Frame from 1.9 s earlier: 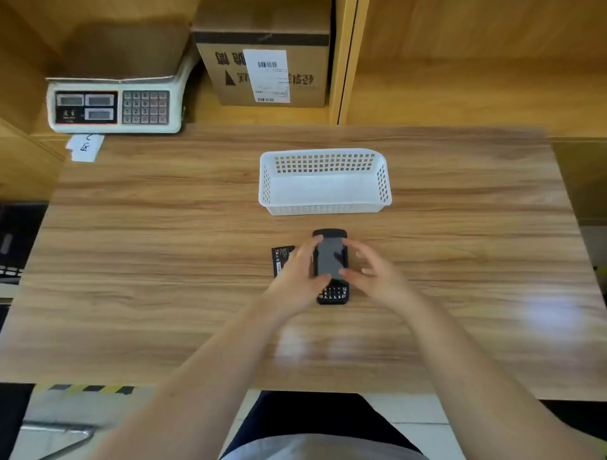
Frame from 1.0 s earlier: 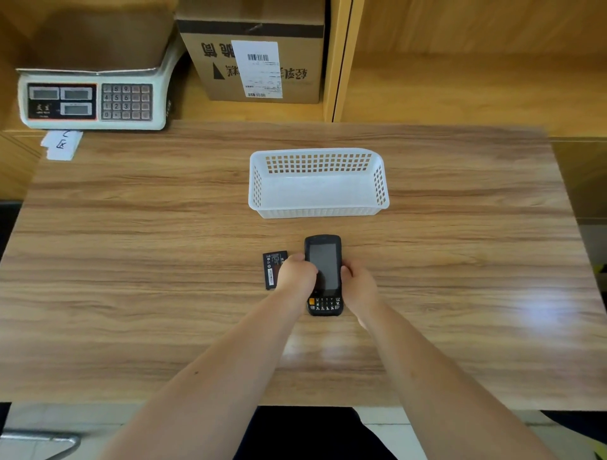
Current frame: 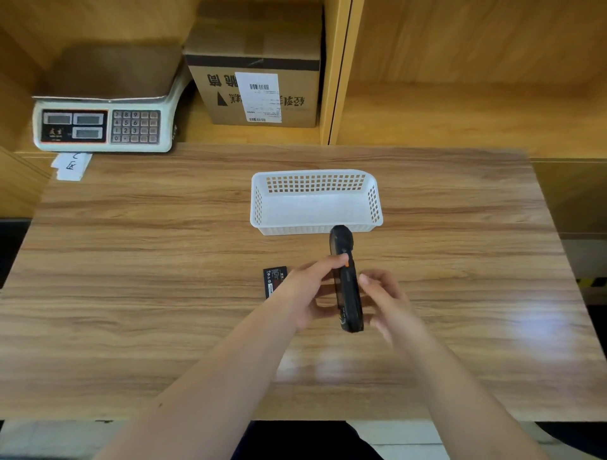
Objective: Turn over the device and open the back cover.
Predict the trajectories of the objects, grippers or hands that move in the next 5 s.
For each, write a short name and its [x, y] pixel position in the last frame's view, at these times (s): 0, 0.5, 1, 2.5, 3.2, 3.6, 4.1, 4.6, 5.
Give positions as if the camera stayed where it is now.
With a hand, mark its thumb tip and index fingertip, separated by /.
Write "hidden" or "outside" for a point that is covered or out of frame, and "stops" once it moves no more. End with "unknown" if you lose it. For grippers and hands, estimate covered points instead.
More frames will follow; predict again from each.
black handheld device: [346, 279] [343, 272] [321, 292] [323, 296] stops
black back cover: hidden [346, 285] [321, 302] stops
left hand: [349, 261]/[350, 269] [323, 253]/[349, 261] [318, 298]/[320, 283] [309, 275]/[308, 249] [311, 275]/[311, 249] [312, 274]/[311, 249] [314, 274]/[316, 260] [299, 288]/[303, 262] [305, 276]/[309, 259]
right hand: [357, 272]/[353, 274] [357, 295]/[342, 293] [324, 310]/[327, 308] [335, 278]/[332, 260] [334, 274]/[339, 269] [331, 272]/[343, 267] [332, 270]/[339, 261] [334, 270]/[335, 258] [331, 269]/[334, 257]

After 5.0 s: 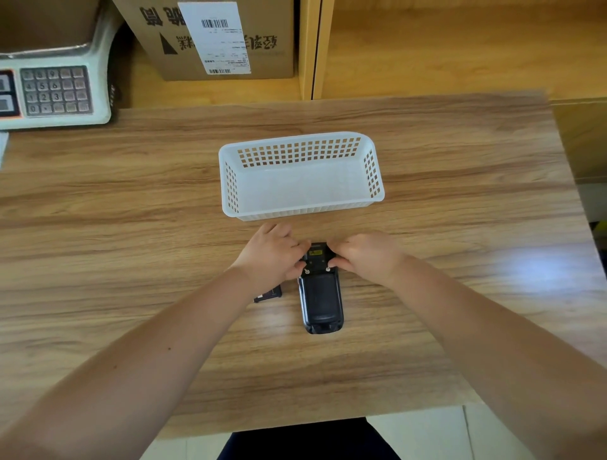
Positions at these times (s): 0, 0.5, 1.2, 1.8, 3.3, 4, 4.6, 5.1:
black back cover: [322, 299] [322, 299] [322, 299] [322, 299] [322, 299] [322, 301] [324, 310] [345, 302]
left hand: [298, 268]/[300, 246] [304, 261]/[312, 235] [302, 264]/[306, 239] [308, 260]/[308, 241] [316, 300]/[299, 260] [329, 333]/[296, 271] [327, 340]/[317, 287] [344, 351]/[344, 291]
right hand: [327, 257]/[329, 241] [327, 257]/[330, 243] [327, 255]/[329, 247] [328, 259]/[328, 251] [320, 304]/[328, 264] [320, 262]/[317, 270] [344, 307]/[345, 270] [373, 299]/[356, 286]

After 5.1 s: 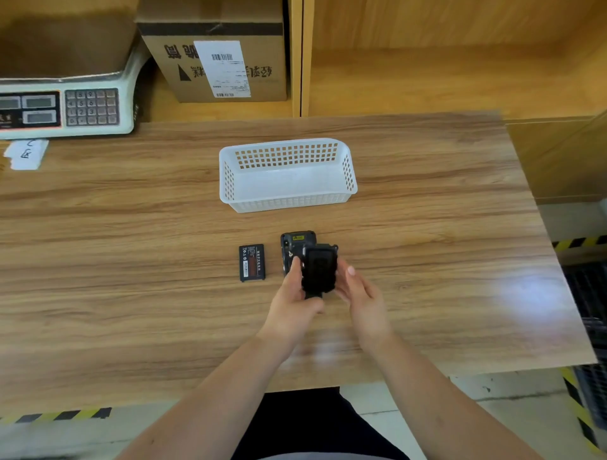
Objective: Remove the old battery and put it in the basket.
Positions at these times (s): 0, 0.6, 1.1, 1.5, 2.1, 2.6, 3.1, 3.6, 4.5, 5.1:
black back cover: [320, 269] [363, 273] stops
black labeled battery: hidden [305, 277] [305, 277] [305, 277] [305, 277] [305, 277] [305, 277] [307, 270] [306, 267] [322, 186]
left hand: [319, 313]/[322, 265] [379, 310]/[347, 262] [359, 293]/[357, 254] [303, 291]/[294, 245] [302, 290]/[290, 259] [301, 290]/[292, 250] [300, 293]/[293, 259] [303, 280]/[299, 263] [289, 268]/[292, 265] [265, 199]/[276, 194]
right hand: [344, 269]/[330, 259] [382, 268]/[372, 268] [368, 275]/[370, 254] [307, 292]/[305, 244] [310, 293]/[310, 264] [313, 289]/[311, 262] [315, 288]/[306, 266] [316, 275]/[317, 258] [315, 273]/[317, 277] [336, 191]/[334, 186]

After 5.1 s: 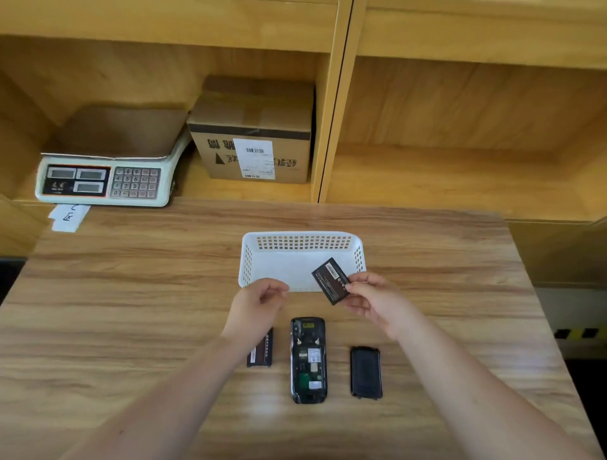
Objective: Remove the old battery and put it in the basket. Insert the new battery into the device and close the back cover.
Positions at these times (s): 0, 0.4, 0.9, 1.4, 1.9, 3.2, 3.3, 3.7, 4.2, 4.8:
black labeled battery: [333, 281] [315, 256] [309, 268] stops
black labeled battery: [261, 348] [261, 348] [261, 348] [261, 348] [261, 348] [267, 348] [271, 348] [294, 345] [312, 353] [332, 353]
left hand: [279, 294]/[290, 290] [268, 250]/[284, 242] [275, 255]/[289, 248] [267, 252]/[280, 245] [236, 321]/[249, 309] [256, 344]/[258, 338] [261, 341]/[263, 339] [273, 342]/[286, 333] [299, 349]/[302, 355] [326, 366]/[329, 346]
right hand: [346, 289]/[344, 283] [329, 255]/[327, 249] [322, 264]/[317, 257] [326, 259]/[316, 256] [300, 332]/[298, 318] [269, 356]/[263, 336] [275, 357]/[270, 337] [313, 360]/[299, 342] [317, 366]/[316, 349] [338, 374]/[334, 353]

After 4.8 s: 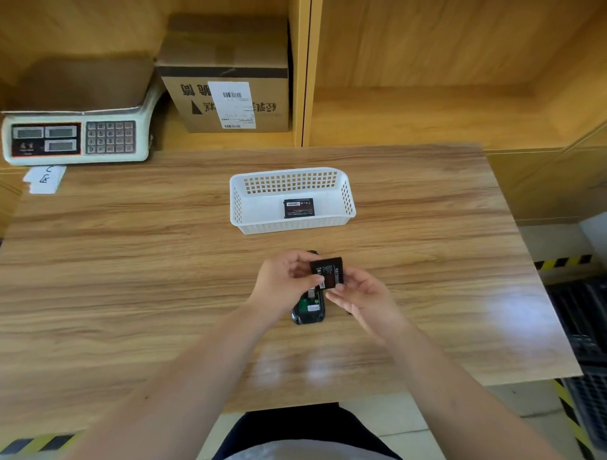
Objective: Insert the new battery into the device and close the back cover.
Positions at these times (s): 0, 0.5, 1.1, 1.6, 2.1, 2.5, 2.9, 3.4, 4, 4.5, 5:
black labeled battery: [327, 273] [331, 267] [316, 267] [309, 285] [309, 296] [305, 290] stops
left hand: [322, 280]/[323, 261] [325, 282]/[317, 268] [315, 273]/[318, 266] [317, 298]/[311, 295] [314, 298]/[310, 306] [309, 300]/[292, 281] [306, 307]/[292, 273] [305, 315]/[278, 257] [308, 309]/[276, 253] [355, 268]/[346, 258] [382, 276]/[356, 268]
right hand: [334, 289]/[329, 272] [336, 275]/[330, 274] [317, 276]/[312, 260] [322, 290]/[322, 271] [316, 314]/[313, 295] [315, 303]/[313, 288] [314, 305]/[317, 285] [311, 311]/[324, 290] [312, 307]/[323, 291] [364, 306]/[374, 273] [358, 311]/[374, 277]

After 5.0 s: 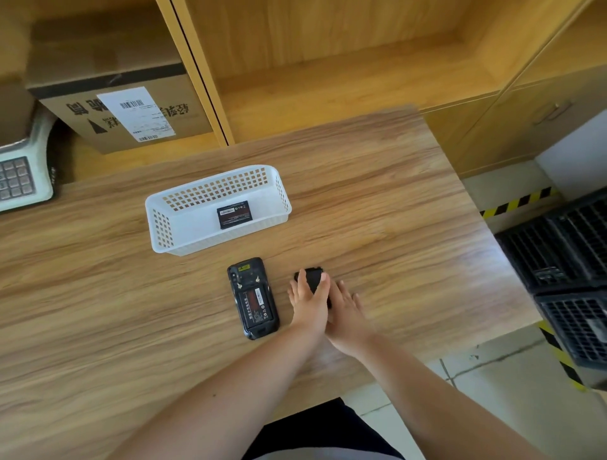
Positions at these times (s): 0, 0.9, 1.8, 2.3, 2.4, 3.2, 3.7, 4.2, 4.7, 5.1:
black back cover: [313, 286] [310, 297] [246, 305] [250, 308] [250, 308] [253, 307] [251, 309] [255, 309] stops
left hand: [326, 272]/[303, 267] [302, 287]/[301, 271] [238, 297]/[231, 281] [239, 300]/[236, 284] [239, 299]/[235, 283] [241, 302]/[233, 285] [246, 313]/[237, 281] [249, 328]/[246, 294] [241, 287]/[227, 279] [244, 290]/[229, 281]
right hand: [310, 313]/[323, 272] [326, 297]/[328, 269] [262, 292]/[246, 268] [265, 300]/[252, 278] [265, 299]/[251, 278] [263, 308]/[252, 277] [264, 319]/[254, 283] [268, 314]/[257, 291] [256, 281]/[263, 273] [257, 287]/[261, 276]

